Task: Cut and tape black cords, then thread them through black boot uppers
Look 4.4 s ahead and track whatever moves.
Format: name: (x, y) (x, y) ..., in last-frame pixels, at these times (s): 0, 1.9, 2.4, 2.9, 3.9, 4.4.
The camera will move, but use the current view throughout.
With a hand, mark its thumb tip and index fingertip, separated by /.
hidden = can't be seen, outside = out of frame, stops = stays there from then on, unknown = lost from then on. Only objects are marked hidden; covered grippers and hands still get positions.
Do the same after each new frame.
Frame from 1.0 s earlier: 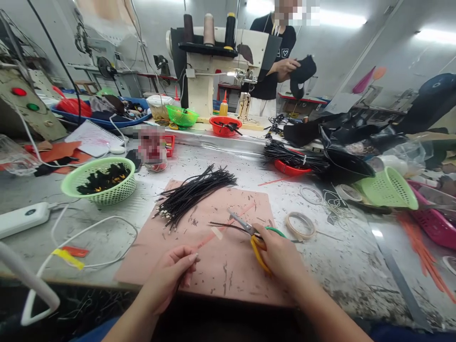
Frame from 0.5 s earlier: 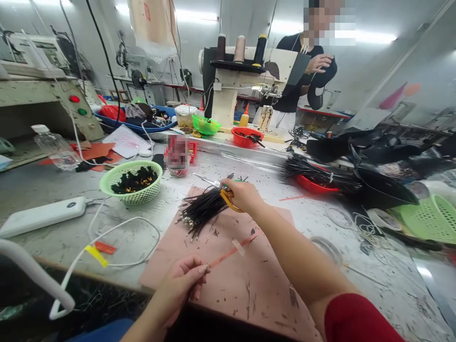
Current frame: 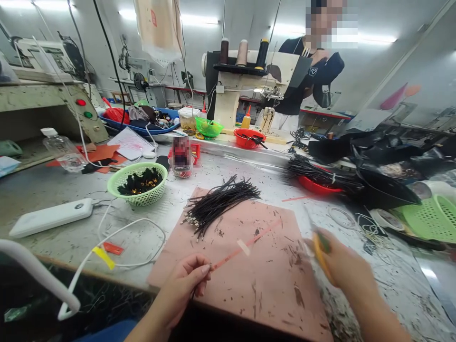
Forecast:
scissors with yellow and green handles: (319, 244) (413, 310) stops
beige tape roll: hidden (354, 269) (357, 278) (357, 278) hidden hidden
left hand: (215, 266)/(210, 271) (305, 294)/(287, 297) unknown
right hand: (310, 241)/(316, 235) (328, 262)/(341, 274) (344, 219)/(338, 220) (304, 219)/(300, 220) (289, 218)/(291, 223) (281, 214)/(282, 215)

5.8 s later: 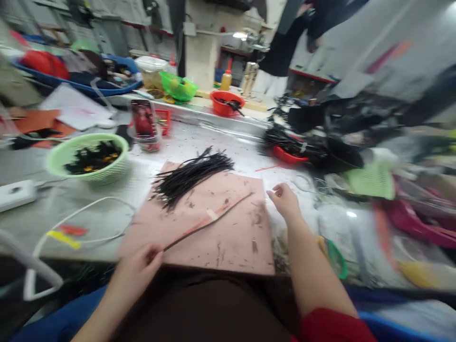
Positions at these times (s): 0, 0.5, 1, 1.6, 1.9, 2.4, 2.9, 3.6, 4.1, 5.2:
beige tape roll: hidden (299, 233) (276, 234) (273, 238) (275, 238) (272, 241) (294, 256) (279, 254) stops
long black cord: (207, 223) (234, 203) (251, 212) (253, 216) (256, 216) (259, 226) (254, 218) (258, 219) (262, 219) (278, 225)
left hand: (164, 252)/(160, 256) (214, 219)/(207, 221) (245, 228)/(242, 229) (246, 232)/(242, 231) (253, 241)/(245, 242) (251, 247)/(241, 248) (247, 240)/(237, 238) (246, 237)/(241, 239) (254, 244)/(244, 242) (256, 248)/(245, 254)
right hand: (272, 194)/(274, 193) (289, 242)/(292, 243) (270, 227)/(270, 231) (274, 229)/(271, 233) (277, 228)/(273, 233) (252, 239)/(253, 236) (257, 237)/(256, 241) (245, 236)/(249, 241) (248, 239)/(244, 232) (247, 241)/(244, 246)

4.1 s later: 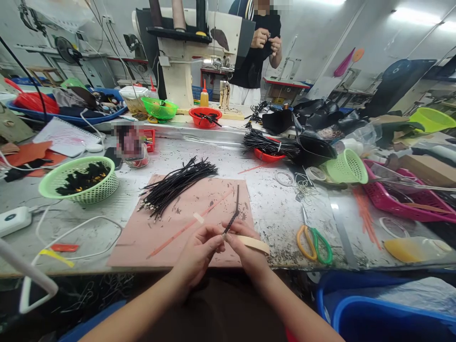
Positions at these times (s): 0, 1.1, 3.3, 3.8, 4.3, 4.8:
scissors with yellow and green handles: (310, 236) (310, 236) (310, 236) (296, 239) (280, 244) (262, 248)
beige tape roll: (252, 244) (252, 242) (268, 211) stops
long black cord: (235, 214) (249, 217) hidden hidden (228, 197) (230, 198)
left hand: (226, 235)/(220, 237) (227, 239)/(222, 248) unknown
right hand: (224, 234)/(221, 229) (225, 237)/(221, 241) unknown

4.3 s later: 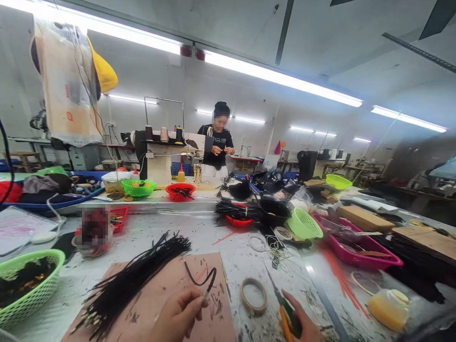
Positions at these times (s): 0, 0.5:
scissors with yellow and green handles: (259, 339) outside

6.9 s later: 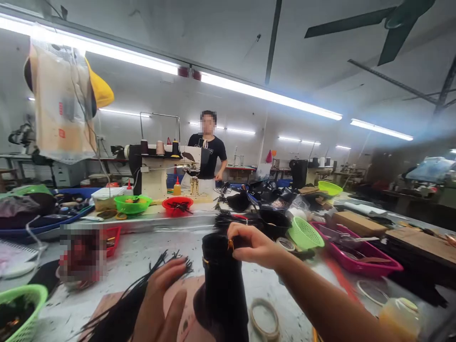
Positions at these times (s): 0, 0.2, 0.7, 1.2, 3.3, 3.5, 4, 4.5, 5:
black boot upper with gold buckle: (223, 285) outside outside outside outside outside outside outside outside
left hand: (177, 288)/(185, 267) (209, 311)/(218, 296) outside outside outside/(192, 304) (168, 341)/(183, 289) outside/(219, 334) outside/(216, 339) outside/(214, 337)
right hand: (233, 257)/(234, 250) outside/(227, 321) outside outside (251, 270)/(241, 269) (269, 298)/(257, 286) outside outside outside

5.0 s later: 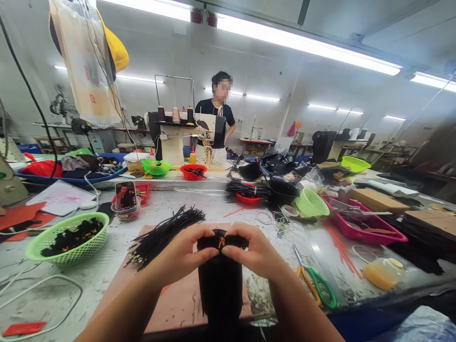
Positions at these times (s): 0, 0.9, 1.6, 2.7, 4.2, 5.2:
black boot upper with gold buckle: (220, 277) (222, 271) (237, 223) (212, 289) (209, 300) (209, 298)
left hand: (217, 249)/(215, 243) (216, 254)/(216, 252) (212, 251)/(203, 258) (214, 263)/(214, 253) (203, 267)/(203, 259) (203, 266)/(204, 257)
right hand: (223, 249)/(227, 249) (221, 258)/(220, 251) (232, 263)/(218, 261) (223, 267)/(222, 263) (224, 261)/(221, 253) (223, 258)/(214, 252)

